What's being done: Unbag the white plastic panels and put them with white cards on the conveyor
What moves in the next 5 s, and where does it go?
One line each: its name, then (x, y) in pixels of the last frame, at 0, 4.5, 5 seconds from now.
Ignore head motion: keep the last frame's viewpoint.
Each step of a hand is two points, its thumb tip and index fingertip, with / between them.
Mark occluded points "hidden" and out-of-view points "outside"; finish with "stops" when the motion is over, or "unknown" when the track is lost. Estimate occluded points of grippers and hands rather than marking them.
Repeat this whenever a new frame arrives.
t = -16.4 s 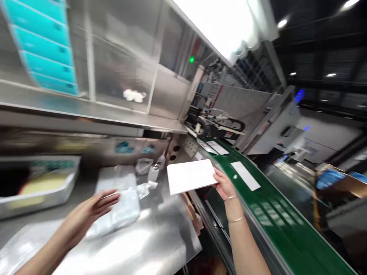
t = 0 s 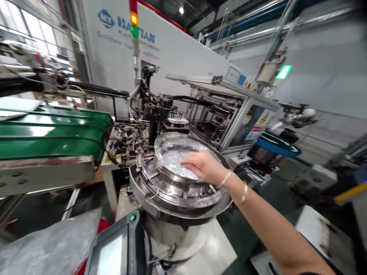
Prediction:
right hand: (183, 169)/(178, 167) (136, 153)/(140, 154) (120, 146)/(126, 147)

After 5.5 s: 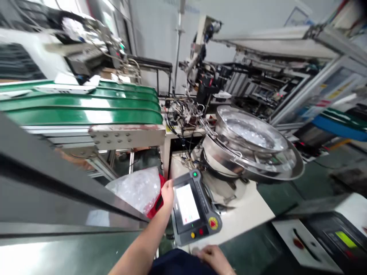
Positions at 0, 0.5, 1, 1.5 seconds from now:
left hand: (174, 181)/(177, 184) (188, 180)/(186, 186) (196, 170)/(191, 177) (173, 207)/(174, 219)

